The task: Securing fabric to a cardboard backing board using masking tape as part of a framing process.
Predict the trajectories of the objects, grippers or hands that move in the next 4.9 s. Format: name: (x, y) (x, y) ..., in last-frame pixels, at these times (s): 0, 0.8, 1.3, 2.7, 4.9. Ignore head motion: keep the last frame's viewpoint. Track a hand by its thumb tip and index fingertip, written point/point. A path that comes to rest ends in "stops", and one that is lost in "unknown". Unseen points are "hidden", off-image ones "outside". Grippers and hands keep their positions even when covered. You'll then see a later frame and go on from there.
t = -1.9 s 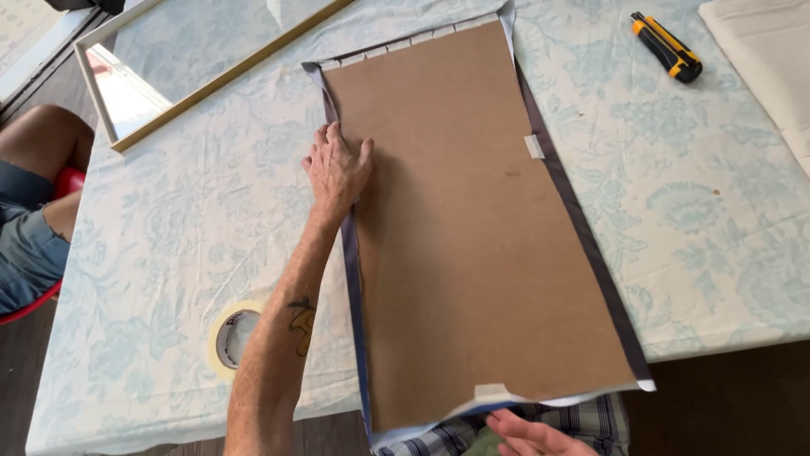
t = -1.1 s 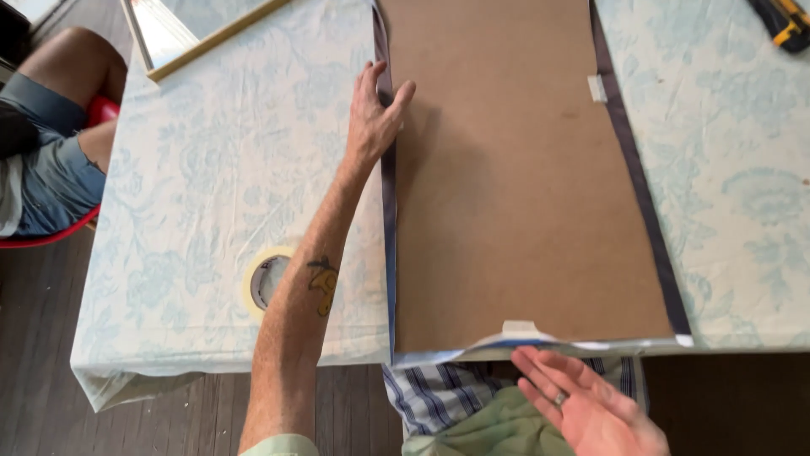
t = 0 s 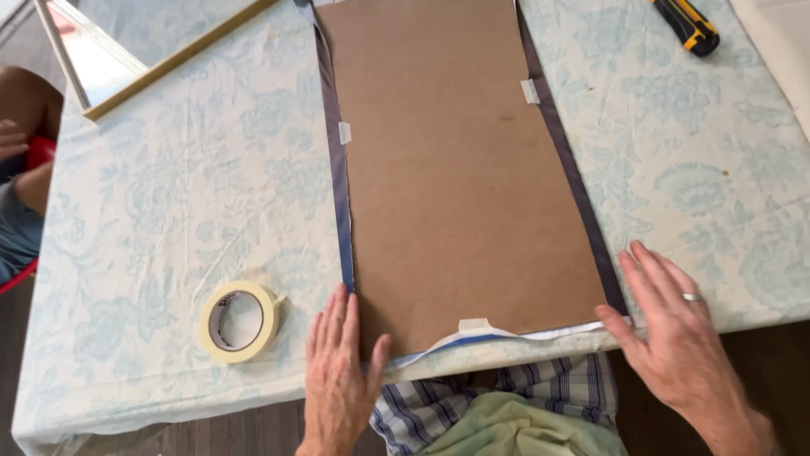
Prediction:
cardboard backing board wrapped in fabric: (449, 152) (449, 152) (452, 129) (446, 116) (413, 200)
left hand: (386, 340)/(352, 296) (318, 32)/(288, 25) (308, 16)/outside outside (355, 289)/(355, 256)
right hand: (599, 320)/(616, 263) outside outside outside (581, 238)/(548, 216)

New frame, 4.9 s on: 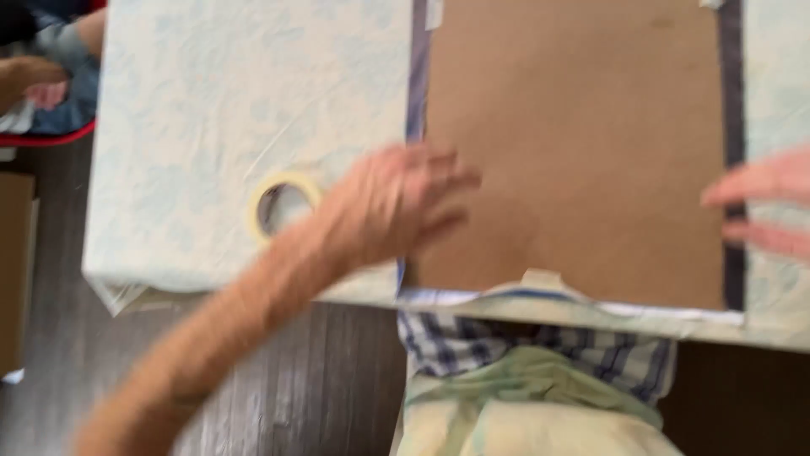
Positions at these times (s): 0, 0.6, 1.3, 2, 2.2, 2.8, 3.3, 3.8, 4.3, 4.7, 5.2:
cardboard backing board wrapped in fabric: (576, 127) (612, 180) (612, 182) (609, 177) (609, 175) (607, 185) (605, 189) (605, 189) (606, 175) (615, 186) (613, 190)
left hand: (468, 210)/(479, 175) (515, 321)/(509, 306) (540, 302)/(524, 306) (528, 309)/(530, 294) (475, 301)/(468, 288) (555, 304)/(542, 297) (556, 305)/(544, 295) (555, 305)/(543, 296) (461, 297)/(445, 277) (435, 296)/(435, 294) (440, 298)/(433, 306)
right hand: (741, 235)/(712, 198) (607, 337)/(612, 308) (609, 322)/(616, 324) (613, 324)/(617, 310) (630, 311)/(627, 293) (576, 294)/(566, 284) (574, 295)/(567, 289) (578, 299)/(567, 287) (751, 361)/(783, 324) (764, 355)/(789, 326) (783, 342)/outside

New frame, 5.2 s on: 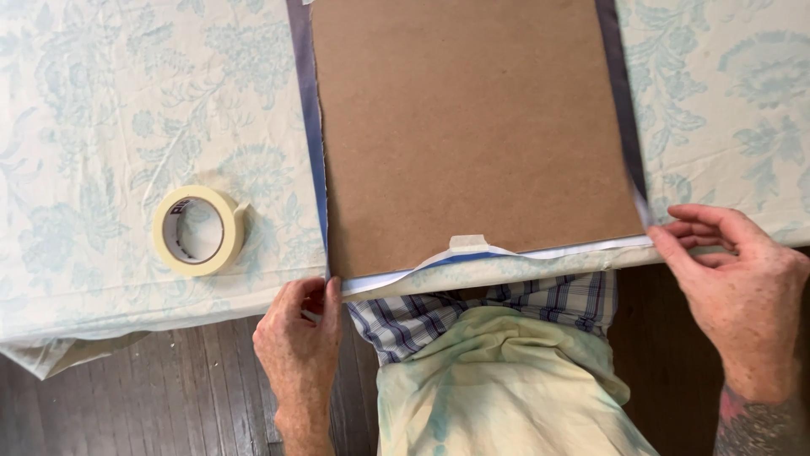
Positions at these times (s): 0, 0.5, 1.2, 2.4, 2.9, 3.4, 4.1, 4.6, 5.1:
left hand: (334, 283)/(330, 293) (335, 281)/(327, 302) (335, 282)/(330, 285) (339, 283)/(329, 281) (339, 282)/(331, 281) (377, 283)/(368, 266) (436, 264)/(433, 250) stops
right hand: (654, 227)/(674, 211) (676, 228)/(682, 210) (653, 236)/(662, 228) (641, 239)/(656, 225) (635, 237)/(655, 221) (666, 230)/(683, 217) (461, 250)/(455, 240) (460, 246)/(448, 234) (478, 229)/(451, 240)

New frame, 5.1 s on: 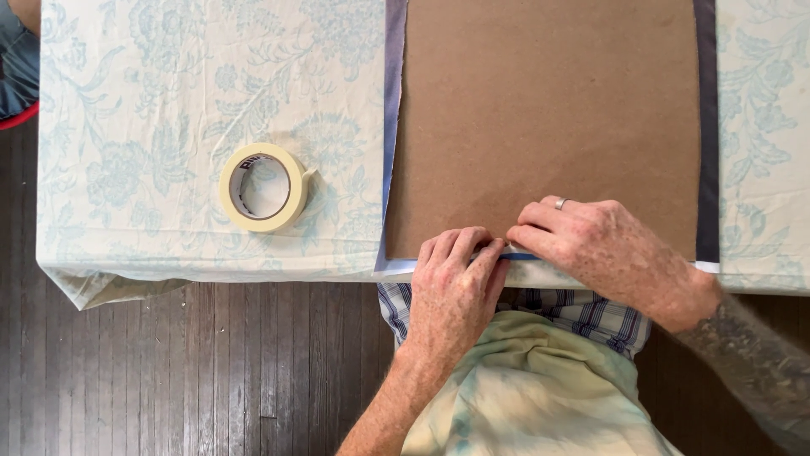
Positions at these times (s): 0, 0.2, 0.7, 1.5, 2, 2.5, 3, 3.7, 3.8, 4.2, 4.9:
strip of masking tape: (516, 247) (515, 247) (518, 245) (529, 245) (529, 262) (529, 272) stops
left hand: (499, 257)/(500, 245) (500, 257)/(500, 244) (501, 258)/(499, 245) (525, 247)/(520, 250) (520, 262)/(518, 267) (510, 271)/(520, 268) (511, 271)/(517, 271) (506, 268)/(518, 269) (502, 262)/(524, 257) (515, 272)/(519, 270) (514, 277)/(519, 269)
right hand: (548, 229)/(520, 236) (511, 230)/(530, 232) (517, 232)/(524, 230) (543, 254)/(541, 236) (544, 276)/(548, 259) (556, 272)/(546, 260) (556, 272)/(548, 264) (566, 266)/(547, 258) (566, 268)/(548, 260) (554, 270)/(546, 267) (556, 275)/(542, 270)

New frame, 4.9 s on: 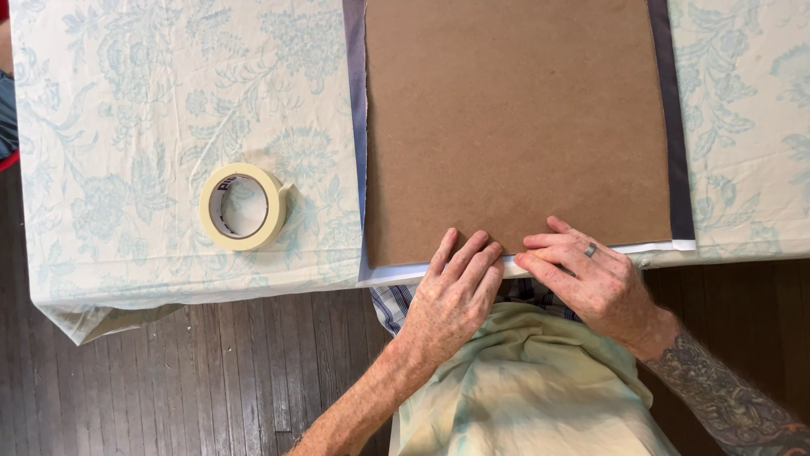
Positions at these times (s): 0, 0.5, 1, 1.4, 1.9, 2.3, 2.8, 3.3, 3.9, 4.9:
cardboard backing board wrapped in fabric: (514, 120) (518, 118) (513, 112) (512, 114) (513, 118) (510, 123) (511, 132) (511, 138) (512, 142) (511, 115)
strip of masking tape: (510, 266) (511, 253) (507, 243) (504, 241) (502, 234) (501, 238) (503, 235) (503, 239) (499, 239) (511, 236)
left hand: (494, 269)/(499, 261) (485, 255)/(485, 264) (492, 246)/(484, 253) (495, 242)/(484, 248) (490, 234)/(473, 240) (492, 233)/(483, 236) (495, 220)/(479, 225) (495, 221)/(490, 221) (477, 247)/(469, 254) (508, 243)/(455, 242)
right hand: (531, 264)/(518, 260) (526, 250)/(525, 248) (515, 253)/(524, 244) (512, 248)/(526, 240) (510, 244)/(526, 233) (504, 249)/(529, 247) (508, 245)/(521, 242) (506, 246)/(519, 241) (506, 250)/(526, 247) (514, 242)/(538, 220)

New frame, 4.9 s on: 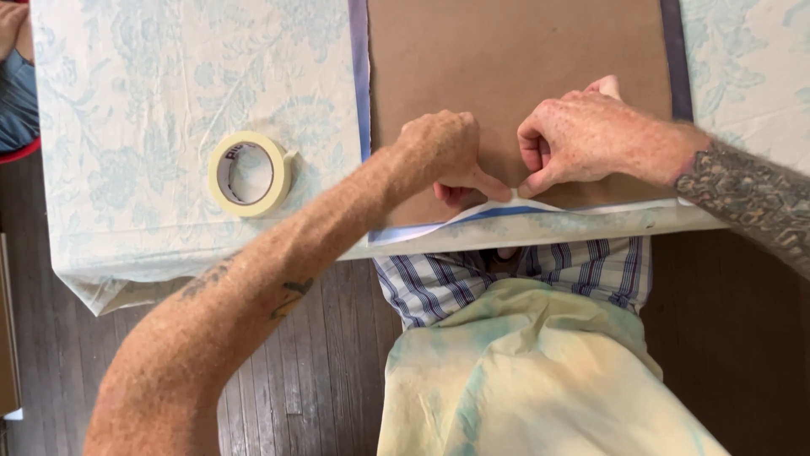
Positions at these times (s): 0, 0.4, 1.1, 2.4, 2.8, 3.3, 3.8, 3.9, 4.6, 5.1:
roll of masking tape: (248, 174) (248, 174) (248, 174) (263, 173) (265, 167) (254, 162) (245, 158) (253, 154) (266, 146) (266, 146)
strip of masking tape: hidden hidden hidden hidden hidden (295, 159) (397, 199) (419, 208) (573, 269) (646, 170)
left hand: (512, 202)/(458, 200) (483, 190)/(459, 210) (505, 189)/(468, 195) (314, 179)/(313, 153) (322, 166)/(322, 161) (291, 164)/(301, 159) (301, 159)/(265, 115) (307, 159)/(262, 114) (570, 271)/(570, 258) (557, 216)/(561, 195)
right hand: (519, 202)/(543, 178) (529, 185)/(551, 178) (524, 198)/(548, 176) (328, 165)/(313, 144) (323, 160)/(314, 145) (299, 164)/(297, 153) (403, 332)/(397, 314) (457, 327)/(448, 307) (586, 273)/(587, 268) (610, 240)/(670, 170)

